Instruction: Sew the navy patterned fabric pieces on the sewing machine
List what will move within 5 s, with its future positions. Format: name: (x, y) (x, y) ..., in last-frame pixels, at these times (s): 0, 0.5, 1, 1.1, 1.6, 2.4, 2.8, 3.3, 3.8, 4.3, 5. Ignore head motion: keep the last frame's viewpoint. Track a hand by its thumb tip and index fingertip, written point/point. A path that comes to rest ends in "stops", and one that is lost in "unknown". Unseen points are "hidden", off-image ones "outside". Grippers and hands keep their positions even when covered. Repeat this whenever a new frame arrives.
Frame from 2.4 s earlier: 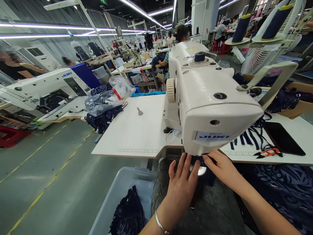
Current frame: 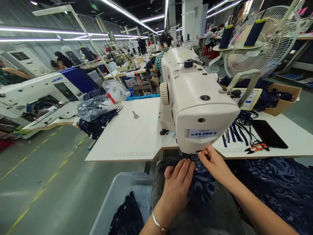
navy patterned fabric piece: (201, 184) (199, 180) (199, 175) (197, 175) (200, 174) (201, 173) (199, 174) (201, 184) (197, 174) (195, 172) (199, 171)
narrow navy strap: (224, 140) (224, 140) (224, 140) (224, 140) (226, 126) (222, 140) (226, 149) (208, 149) (202, 153) (200, 155) (203, 153)
left hand: (185, 182)/(194, 164) (181, 181)/(192, 161) (177, 171)/(189, 159) (178, 169)/(189, 159) (175, 173)/(194, 159) (211, 198)/(197, 162) (195, 177)/(200, 169) (189, 178)/(197, 174) (194, 178)/(201, 168) stops
right hand: (199, 152)/(200, 153) (198, 151)/(199, 152) (198, 149)/(199, 152) (201, 148)/(202, 152) (225, 137)/(225, 139) (222, 156)/(224, 152) (228, 157)/(225, 155) (203, 152)/(202, 152) (198, 154)/(198, 153) stops

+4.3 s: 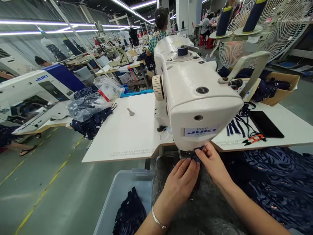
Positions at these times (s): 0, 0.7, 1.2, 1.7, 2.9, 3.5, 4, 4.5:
navy patterned fabric piece: (195, 168) (198, 167) (195, 169) (196, 167) (196, 163) (195, 163) (199, 161) (198, 163)
left hand: (194, 176)/(200, 164) (194, 177)/(201, 166) (192, 175)/(198, 164) (194, 174)/(200, 162) (203, 167)/(198, 154) (203, 166)/(197, 154) unknown
right hand: (197, 148)/(197, 148) (197, 148)/(199, 149) (196, 149)/(197, 149) (197, 148)/(197, 148) (193, 140)/(188, 138) (192, 140)/(188, 139) (189, 138)/(190, 140) (192, 140)/(190, 143)

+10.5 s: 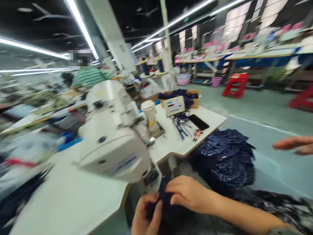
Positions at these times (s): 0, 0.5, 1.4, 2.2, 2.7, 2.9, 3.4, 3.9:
navy patterned fabric piece: (169, 206) (167, 219) (165, 220) (167, 219) (161, 206) (165, 203) (166, 199) (165, 192)
narrow navy strap: (163, 186) (169, 187) (165, 188) (163, 186) (156, 180) stops
left hand: (161, 194)/(157, 197) (161, 206)/(158, 208) (157, 210)/(157, 214) (158, 207)/(156, 210) (150, 203)/(141, 199) (157, 208)/(157, 196) (157, 202)/(162, 188) (158, 197)/(159, 184)
right hand: (173, 203)/(165, 197) (163, 199)/(163, 196) (160, 200)/(160, 198) (159, 197)/(159, 197) (157, 186)/(158, 183) (155, 183)/(158, 177) (155, 171)/(161, 174) (154, 168)/(158, 170)

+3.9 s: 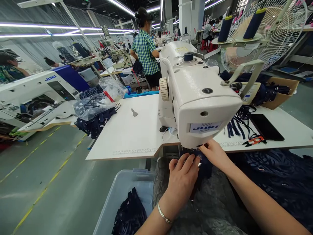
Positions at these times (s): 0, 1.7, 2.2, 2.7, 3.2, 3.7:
navy patterned fabric piece: (203, 168) (201, 190) (203, 192) (206, 194) (204, 189) (203, 192)
narrow navy strap: (196, 152) (215, 166) (216, 170) (218, 170) (211, 163) (212, 166)
left hand: (195, 167)/(200, 158) (200, 179)/(201, 174) (200, 178)/(202, 172) (205, 179)/(203, 178) (204, 174)/(200, 177) (195, 171)/(202, 172)
right hand: (197, 143)/(200, 147) (205, 175)/(206, 173) (205, 176)/(205, 177) (204, 173)/(203, 172) (205, 169)/(202, 171) (204, 173)/(204, 172)

